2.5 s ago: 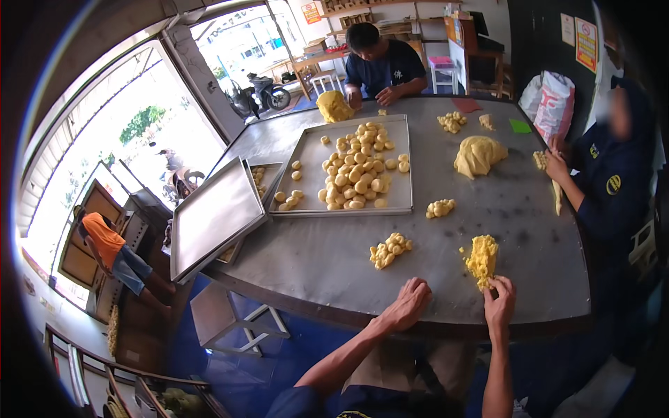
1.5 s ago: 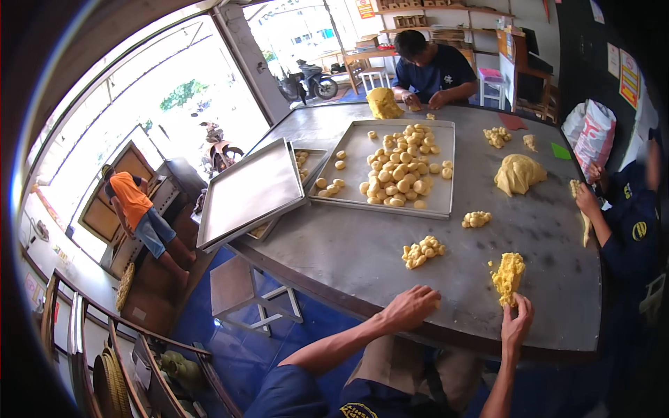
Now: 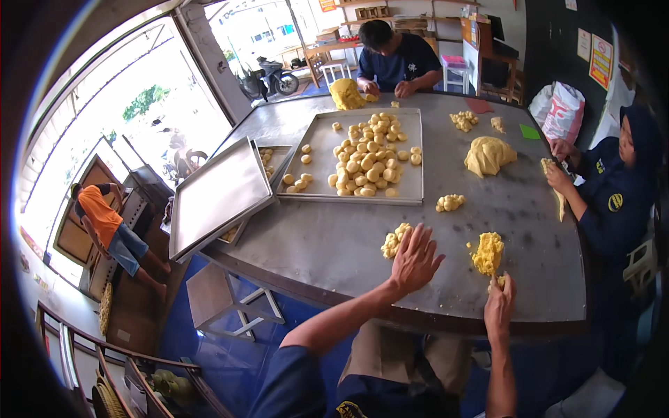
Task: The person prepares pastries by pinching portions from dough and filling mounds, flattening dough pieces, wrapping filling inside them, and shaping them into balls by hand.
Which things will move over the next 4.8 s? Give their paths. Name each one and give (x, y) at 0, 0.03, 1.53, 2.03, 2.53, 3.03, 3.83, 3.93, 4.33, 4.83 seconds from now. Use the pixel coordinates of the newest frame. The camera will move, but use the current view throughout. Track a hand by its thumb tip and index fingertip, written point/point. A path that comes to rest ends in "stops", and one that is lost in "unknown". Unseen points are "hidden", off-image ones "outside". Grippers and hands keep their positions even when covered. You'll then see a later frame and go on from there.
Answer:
small dough piece: hidden hidden (423, 287) (430, 288) (429, 280) (428, 273) (428, 286) (428, 286) hidden hidden
pinch of yellow filling: (501, 281) (499, 281) (447, 293) hidden hidden hidden hidden hidden hidden hidden
left hand: (436, 266)/(429, 255) (438, 263)/(431, 250) (416, 275)/(420, 277) (437, 290)/(432, 285) (445, 300)/(444, 291) (428, 270)/(432, 275) (432, 246)/(425, 245) (436, 251)/(431, 248) (387, 253)/(383, 230) (381, 246)/(377, 237)
right hand: (495, 285)/(500, 268) (494, 286)/(499, 270) (454, 305)/(451, 284) (439, 298)/(438, 284) (437, 292)/(441, 269) (485, 266)/(489, 263) (488, 284)/(491, 273) (489, 286)/(493, 275) (490, 285)/(501, 269) (496, 286)/(499, 271)

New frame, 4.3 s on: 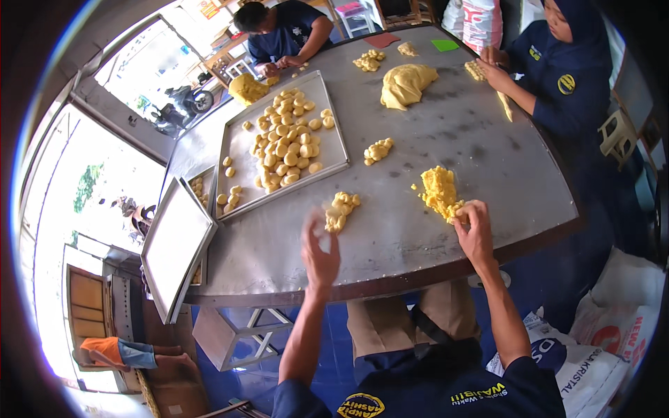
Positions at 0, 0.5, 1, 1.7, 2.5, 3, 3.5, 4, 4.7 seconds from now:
left hand: (332, 231)/(316, 211) (328, 224)/(321, 216) (332, 213)/(328, 212) (376, 249)/(369, 243) (384, 226)/(383, 217) (381, 240)/(377, 239) (399, 244)/(390, 241) (401, 249)/(395, 243) (393, 234)/(404, 237)
right hand: (456, 218)/(461, 198) (464, 217)/(461, 200) (457, 215)/(452, 204) (455, 217)/(450, 208) (461, 219)/(459, 216) (469, 233)/(464, 215) (393, 255)/(383, 245) (391, 251)/(383, 233) (442, 171)/(442, 156)

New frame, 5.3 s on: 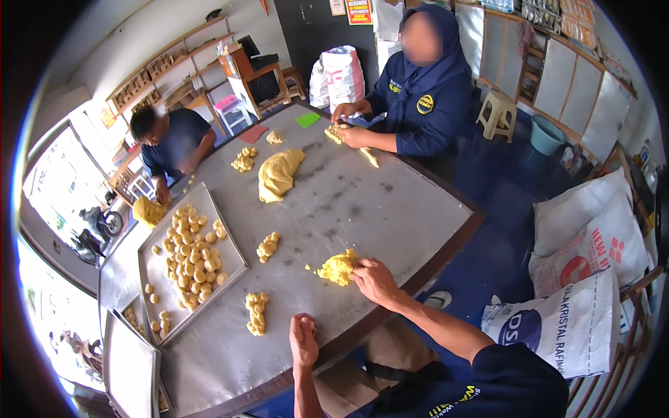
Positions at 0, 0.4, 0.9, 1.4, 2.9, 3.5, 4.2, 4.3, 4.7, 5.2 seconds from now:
small dough piece: (313, 327) (295, 328) (295, 328) hidden hidden hidden hidden hidden hidden hidden
small dough piece: hidden hidden hidden hidden (244, 311) hidden hidden hidden (306, 325) (333, 303)
left hand: (306, 315)/(313, 316) (288, 324)/(286, 318) (283, 301)/(280, 296) (237, 296)/(225, 293) (241, 311)/(241, 305) (306, 304)/(295, 301) (302, 298)/(294, 291) (304, 305)/(294, 298) (300, 320)/(295, 319) (324, 302)/(329, 295)
right hand: (354, 274)/(357, 273) (356, 276)/(354, 270) (356, 276)/(354, 265) (353, 271)/(341, 242) (361, 267)/(356, 262) (366, 267)/(361, 265) (381, 290)/(366, 278) (387, 271)/(374, 258) (359, 262)/(351, 249) (342, 309)/(331, 297)

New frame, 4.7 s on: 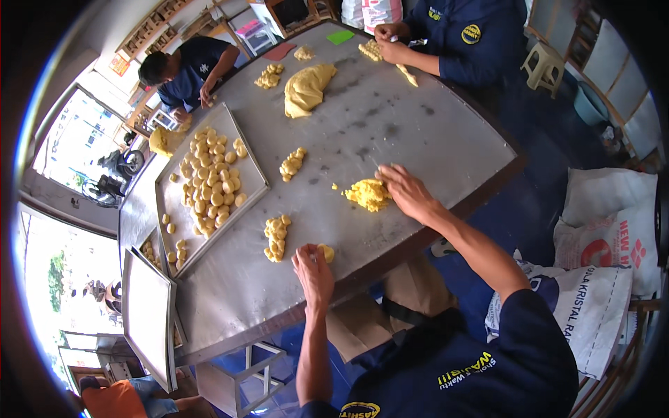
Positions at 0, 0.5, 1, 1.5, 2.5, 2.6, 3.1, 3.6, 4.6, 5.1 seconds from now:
small dough piece: (326, 253) (357, 231) (335, 249) (340, 262) (317, 256) (317, 256) (323, 256) hidden hidden hidden
left hand: (320, 248)/(315, 246) (347, 230)/(354, 221) (350, 250)/(340, 241) (351, 246)/(345, 243) (306, 247)/(305, 246) (293, 230)/(298, 234) (316, 254)/(314, 246) (284, 215)/(280, 203) (320, 218)/(305, 209) (323, 256)/(312, 251)
right hand: (389, 187)/(381, 172) (366, 238)/(356, 223) (342, 259)/(333, 249) (339, 243)/(322, 225) (376, 193)/(375, 167) (374, 191)/(373, 167) (377, 206)/(378, 170) (381, 198)/(370, 178) (402, 189)/(395, 184) (414, 201)/(409, 180)

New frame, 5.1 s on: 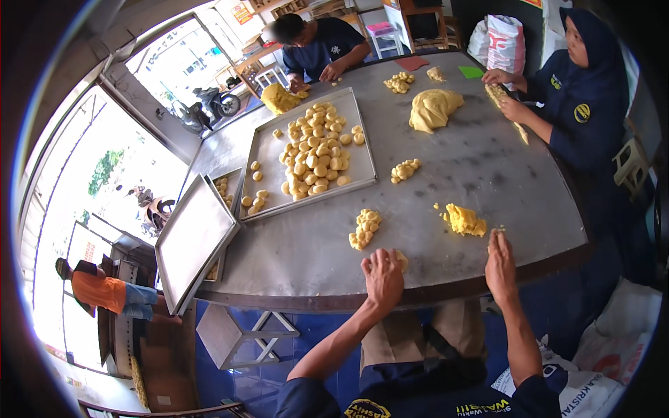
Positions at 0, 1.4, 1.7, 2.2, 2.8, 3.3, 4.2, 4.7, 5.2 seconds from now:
yellow filling mound: (464, 220) (464, 220) (464, 220) (458, 218) (436, 202) (482, 217) (461, 214) stops
small dough piece: (401, 260) (421, 256) (421, 263) (414, 265) (405, 268) (403, 265) (400, 262) hidden hidden
left hand: (399, 263)/(392, 254) (428, 257)/(422, 254) (434, 264)/(427, 254) (417, 241)/(425, 255) (406, 248)/(414, 253) (417, 253)/(416, 248) (400, 261)/(402, 251) (371, 221)/(366, 215) (347, 224)/(343, 222)
right hand: (495, 248)/(498, 228) (426, 267)/(421, 259) (426, 262)/(425, 233) (464, 223)/(465, 204) (445, 205)/(442, 190) (492, 221)/(493, 207) (467, 223)/(475, 198) (485, 220)/(476, 212) (476, 232)/(475, 217)

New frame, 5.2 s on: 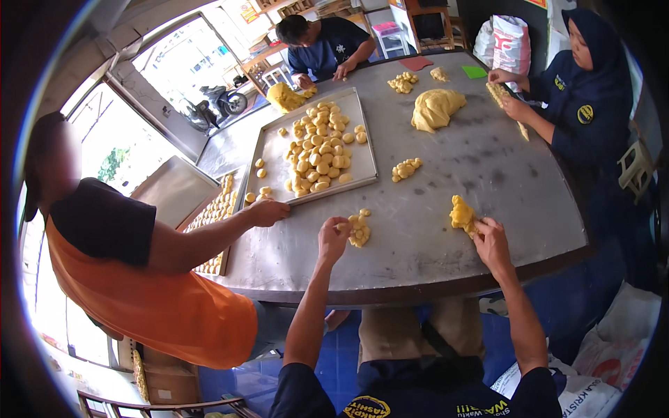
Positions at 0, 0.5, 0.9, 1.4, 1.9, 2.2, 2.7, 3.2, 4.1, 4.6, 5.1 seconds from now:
small dough piece: (341, 227) hidden hidden hidden hidden hidden (430, 253) (419, 264) (405, 246) (413, 256) (409, 262)
left hand: (350, 221)/(346, 219) (343, 222)/(348, 224) (353, 251)/(357, 245) (418, 246)/(408, 242) (423, 239)/(419, 230) (413, 251)/(405, 240) (426, 255)/(426, 252) (428, 265)/(422, 255) (408, 245)/(415, 246) (409, 246)/(410, 249) (414, 221)/(407, 220)
right hand: (476, 232)/(475, 216) (485, 241)/(481, 223) (479, 237)/(470, 229) (482, 242)/(477, 229) (490, 257)/(485, 239) (492, 253)/(485, 242) (434, 267)/(431, 251) (421, 270)/(417, 261) (465, 224)/(463, 210) (480, 237)/(471, 221) (470, 227)/(475, 202)

